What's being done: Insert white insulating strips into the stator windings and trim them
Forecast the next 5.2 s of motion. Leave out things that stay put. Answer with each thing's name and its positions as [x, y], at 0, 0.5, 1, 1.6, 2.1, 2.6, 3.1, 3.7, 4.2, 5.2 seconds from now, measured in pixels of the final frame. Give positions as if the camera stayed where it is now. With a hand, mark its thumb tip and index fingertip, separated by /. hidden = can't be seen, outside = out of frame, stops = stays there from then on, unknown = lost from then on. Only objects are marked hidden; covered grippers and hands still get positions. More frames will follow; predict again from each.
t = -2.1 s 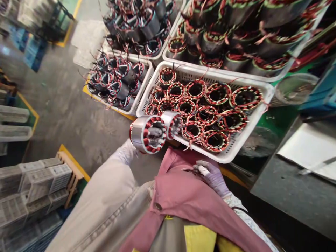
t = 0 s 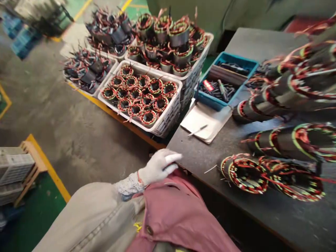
black marker pen with green label: [170, 165] [129, 129] [144, 105] [144, 107] [159, 98] [167, 77] [158, 76] [142, 81] [142, 94] [119, 93]
left hand: [178, 166]/[184, 158] [127, 136]/[138, 127] unknown

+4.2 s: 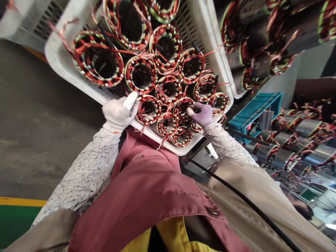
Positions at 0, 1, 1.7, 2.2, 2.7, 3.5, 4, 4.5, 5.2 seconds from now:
black marker pen with green label: [194, 109] [165, 109] [161, 108] [189, 61] [181, 86] [204, 59] [177, 32] outside outside
left hand: [138, 104]/[133, 93] [137, 103]/[135, 95] [137, 104]/[133, 96] [136, 103]/[135, 95] [136, 102]/[135, 95] [136, 102]/[136, 93] [134, 102]/[135, 94] [131, 102]/[133, 94] [130, 103]/[133, 95]
right hand: [188, 109]/[191, 112] [156, 106]/[160, 110] [150, 107]/[156, 111] [176, 63]/[182, 74] [173, 85]/[176, 89] [195, 59]/[199, 61] [167, 35]/[173, 39] outside outside

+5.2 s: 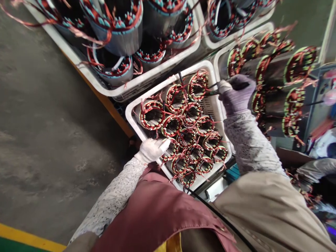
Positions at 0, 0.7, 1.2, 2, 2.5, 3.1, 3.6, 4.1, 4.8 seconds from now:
black marker pen with green label: [223, 89] [209, 110] [218, 108] [206, 111] [197, 113] [179, 128] [186, 120] [184, 123] [190, 123]
right hand: [214, 81]/[219, 89] [199, 110]/[202, 112] [203, 104]/[206, 109] unknown

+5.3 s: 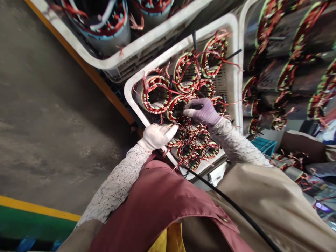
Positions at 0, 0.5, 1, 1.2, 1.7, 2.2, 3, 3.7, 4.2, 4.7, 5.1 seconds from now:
black marker pen with green label: [193, 106] [205, 98] [164, 99] [171, 103] [253, 245] outside [254, 243] [245, 222] [244, 224] [238, 221] [235, 222]
steel stator with copper windings: hidden hidden hidden hidden [211, 188] [211, 188] [215, 193] [216, 194] [220, 197] stops
steel stator with copper windings: hidden hidden hidden hidden [222, 193] [222, 193] [222, 193] [226, 195] [226, 198] [221, 202] [220, 202]
steel stator with copper windings: hidden hidden hidden hidden [246, 193] [246, 193] [246, 193] [246, 193] [248, 195] [241, 194] [237, 194]
left hand: [173, 133]/[177, 127] [173, 132]/[177, 127] [168, 134]/[174, 129] [168, 135]/[174, 130] [204, 159]/[206, 145] [244, 241]/[238, 226] [235, 227]/[236, 222] [231, 221]/[231, 215] [263, 230]/[268, 225] unknown
right hand: [184, 113]/[186, 112] [191, 94]/[193, 95] [153, 103]/[157, 103] [157, 107]/[162, 108] outside/[240, 227] outside [252, 242]/[251, 238] [242, 226]/[240, 223] [243, 228]/[241, 225] [236, 225]/[235, 223] [235, 225]/[233, 223]

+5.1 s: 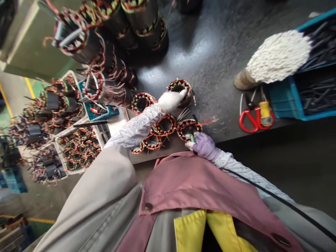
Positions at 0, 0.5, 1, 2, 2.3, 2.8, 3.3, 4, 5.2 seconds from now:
black marker pen with green label: [192, 138] [203, 131] [218, 143] [181, 130] [177, 135] [175, 129] [173, 128] [167, 131] [189, 176]
steel stator with copper windings: [143, 104] [145, 102] [149, 100] [156, 95] stops
left hand: [178, 100]/[184, 88] [150, 115]/[147, 96] unknown
right hand: [188, 143]/[186, 143] [193, 138]/[192, 135] [210, 142]/[208, 134] [176, 132]/[178, 132] [174, 136]/[176, 136] [173, 131]/[175, 132] [170, 129]/[172, 131] [163, 133]/[167, 131] [194, 187]/[193, 183]

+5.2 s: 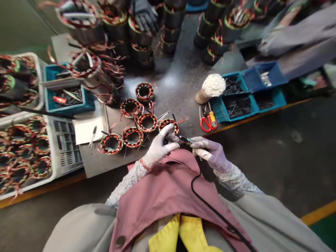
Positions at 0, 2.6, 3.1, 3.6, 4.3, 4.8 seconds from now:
black marker pen with green label: [188, 141] [231, 134] [269, 79] [264, 77] hidden hidden
dark blue bin with white pieces: [264, 76] [253, 80] [297, 81] [281, 114] [265, 105] [252, 85]
left hand: [179, 145]/[173, 125] [235, 136]/[233, 132] [272, 80]/[272, 77] [260, 77]/[259, 78] [263, 79]/[263, 79] [291, 54]/[276, 41]
right hand: [194, 150]/[192, 147] [290, 84]/[278, 91] outside [330, 109]/[335, 110] [316, 101]/[314, 102] [285, 84]/[288, 83]

